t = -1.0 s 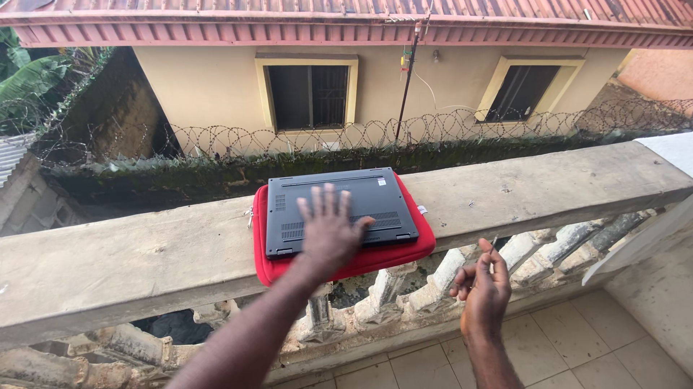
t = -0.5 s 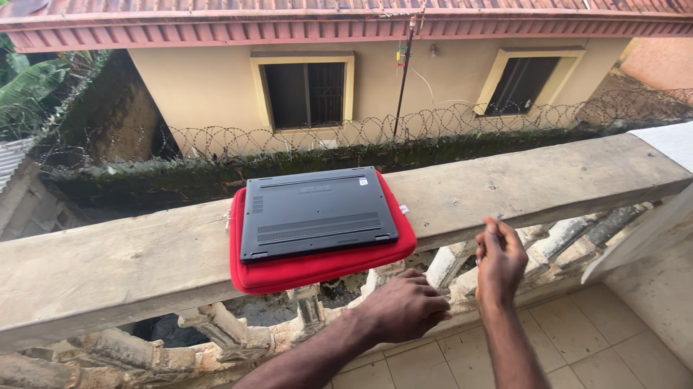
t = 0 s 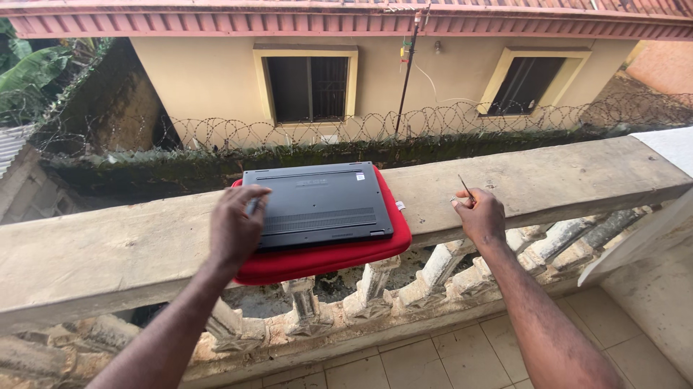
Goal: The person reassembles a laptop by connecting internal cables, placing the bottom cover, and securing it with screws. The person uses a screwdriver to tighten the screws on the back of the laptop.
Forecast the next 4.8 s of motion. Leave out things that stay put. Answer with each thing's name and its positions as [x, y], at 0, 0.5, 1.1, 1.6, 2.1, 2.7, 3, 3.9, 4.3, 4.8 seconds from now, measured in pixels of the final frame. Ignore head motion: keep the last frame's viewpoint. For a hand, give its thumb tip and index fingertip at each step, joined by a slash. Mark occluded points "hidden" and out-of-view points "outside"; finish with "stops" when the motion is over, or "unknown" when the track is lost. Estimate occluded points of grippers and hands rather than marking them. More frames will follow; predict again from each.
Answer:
small thin screwdriver: [467, 189] [474, 184] [480, 182] [282, 216] [250, 219] [248, 226] [241, 234] stops
left hand: [265, 197]/[268, 192] [246, 234]/[251, 209] [250, 244]/[256, 218] [243, 252]/[254, 218] [247, 258]/[255, 228] [243, 258]/[254, 222] [233, 252]/[247, 214] [238, 245]/[244, 209] [237, 246]/[243, 208] [232, 244]/[242, 207]
right hand: [455, 204]/[460, 197] [461, 198]/[470, 201] [465, 189]/[473, 188] [283, 235]/[283, 228] [256, 238]/[254, 236] [252, 242]/[253, 239] [253, 248]/[252, 247] [255, 249]/[255, 243] stops

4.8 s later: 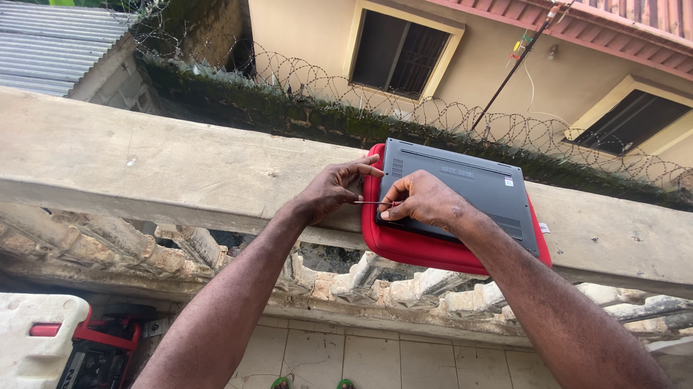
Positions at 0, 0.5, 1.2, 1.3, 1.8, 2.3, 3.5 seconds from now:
small thin screwdriver: [376, 203] [377, 200] [376, 200] [383, 198] [427, 199] [416, 203] [401, 202]
left hand: [359, 206]/[381, 173] [354, 204]/[380, 176] [358, 203]/[382, 177] [361, 201]/[382, 177] [383, 221]/[392, 184] [380, 217]/[392, 181] unknown
right hand: [385, 218]/[386, 212] [382, 218]/[389, 211] [384, 216]/[390, 211] [387, 210]/[387, 207] [436, 206]/[424, 194] [423, 204]/[420, 198] [405, 203]/[404, 197]

